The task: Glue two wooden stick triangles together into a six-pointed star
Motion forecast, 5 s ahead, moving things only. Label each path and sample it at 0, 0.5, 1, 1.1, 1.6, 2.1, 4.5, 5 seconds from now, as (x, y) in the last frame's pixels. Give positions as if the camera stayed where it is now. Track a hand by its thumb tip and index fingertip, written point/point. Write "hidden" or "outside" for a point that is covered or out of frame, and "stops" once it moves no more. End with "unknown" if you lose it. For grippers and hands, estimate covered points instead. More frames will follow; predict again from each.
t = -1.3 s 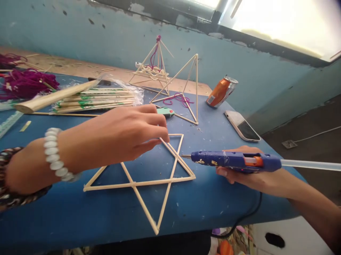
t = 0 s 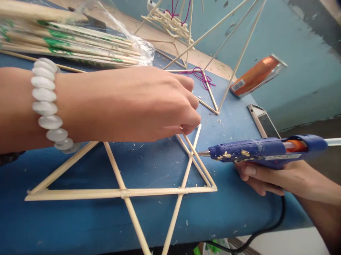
left hand: (178, 125)/(160, 133) (173, 121)/(159, 129) (173, 122)/(160, 129) (174, 121)/(160, 129) (175, 126)/(162, 129) (174, 123)/(161, 128) (172, 128)/(178, 135) (164, 124)/(169, 129)
right hand: (238, 172)/(246, 180) (233, 170)/(256, 188) (232, 174)/(262, 187) (232, 173)/(261, 186) (232, 173)/(266, 190) (231, 171)/(266, 192) unknown

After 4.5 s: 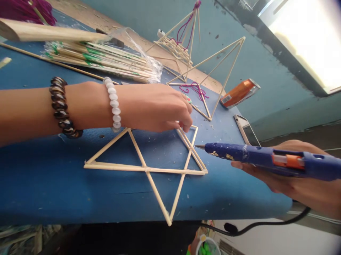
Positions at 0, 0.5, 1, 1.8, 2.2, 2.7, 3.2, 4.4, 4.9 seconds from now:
blue hot glue gun: hidden hidden (257, 175) (246, 177) (256, 186) (299, 146) hidden (185, 155) (182, 158)
left hand: (178, 127)/(181, 133) (172, 123)/(175, 128) (172, 124)/(177, 130) (177, 123)/(177, 129) (176, 121)/(176, 129) (182, 94)/(176, 103) (117, 123)/(95, 130) (119, 138)/(101, 145) (120, 137)/(101, 146)

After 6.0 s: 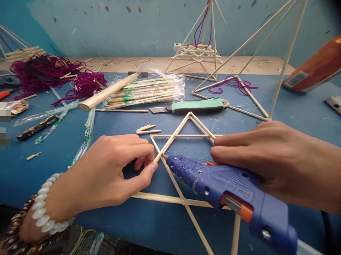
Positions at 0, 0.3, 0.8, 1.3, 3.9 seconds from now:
blue hot glue gun: (228, 191) (230, 193) (234, 193) (230, 196) (244, 165)
left hand: (152, 163)/(137, 175) (152, 163)/(137, 175) (151, 163)/(137, 175) (152, 163)/(135, 173) (150, 167)/(131, 182)
right hand: (224, 159)/(240, 177) (230, 157)/(237, 177) (226, 157)/(238, 175) (229, 157)/(232, 179) (218, 156)/(254, 166)

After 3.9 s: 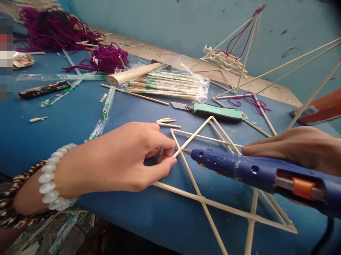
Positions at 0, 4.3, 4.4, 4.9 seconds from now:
blue hot glue gun: (269, 176) hidden (256, 160) (243, 168)
left hand: (172, 159)/(152, 169) (207, 122)/(190, 122) (211, 124)/(190, 124) (210, 130)/(185, 128)

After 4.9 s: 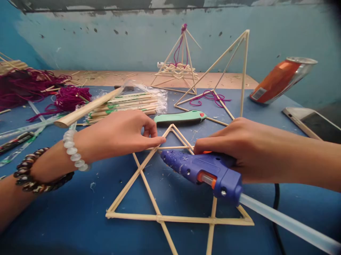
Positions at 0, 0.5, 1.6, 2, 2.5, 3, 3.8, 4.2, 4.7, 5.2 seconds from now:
blue hot glue gun: (202, 171) (199, 173) (204, 170) (202, 170) (202, 173) (203, 173) (206, 170) (203, 170) (204, 170) (210, 171)
right hand: (204, 162)/(209, 165) (201, 163)/(210, 164) (203, 160)/(214, 167) (204, 161)/(214, 166) (203, 161)/(220, 166) (205, 159)/(223, 167) (205, 155)/(222, 162) (204, 156)/(221, 162) (205, 155)/(221, 163) (201, 163)/(222, 168)

